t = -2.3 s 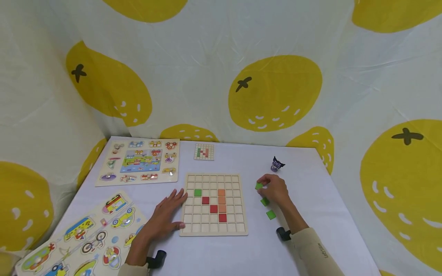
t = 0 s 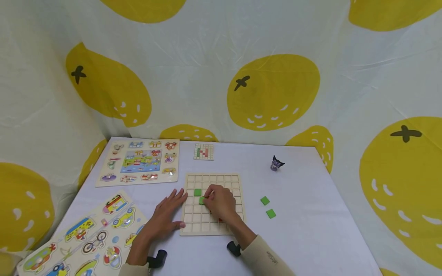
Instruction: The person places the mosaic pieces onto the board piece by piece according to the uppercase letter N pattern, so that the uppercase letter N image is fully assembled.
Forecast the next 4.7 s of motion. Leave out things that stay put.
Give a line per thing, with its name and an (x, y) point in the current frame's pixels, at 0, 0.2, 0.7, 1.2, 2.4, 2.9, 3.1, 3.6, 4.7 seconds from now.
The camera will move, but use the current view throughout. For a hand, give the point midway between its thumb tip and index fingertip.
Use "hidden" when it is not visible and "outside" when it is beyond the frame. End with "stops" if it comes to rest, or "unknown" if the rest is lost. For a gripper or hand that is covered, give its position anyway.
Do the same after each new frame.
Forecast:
green square mosaic tile: (264, 201) (264, 201) (264, 201) (264, 201) (262, 201) (256, 203) (248, 204) (226, 204) (196, 208)
right hand: (208, 200) (206, 199) (203, 200) (225, 195) (268, 204) (262, 201) (254, 201) (232, 204) (202, 208)

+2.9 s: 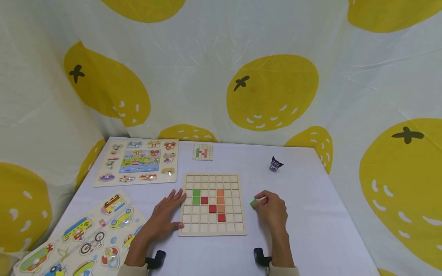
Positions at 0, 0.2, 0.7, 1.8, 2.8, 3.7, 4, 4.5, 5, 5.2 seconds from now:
green square mosaic tile: (255, 203) (247, 204) (225, 205) (195, 208) stops
green square mosaic tile: (270, 214) (270, 214) (270, 214) (270, 214) (270, 214) (269, 213) (267, 214) (257, 217) (235, 215) (224, 217)
right hand: (261, 202) (253, 202) (231, 204) (201, 209) (227, 203) (277, 214) (274, 215) (262, 217) (242, 214) (230, 217)

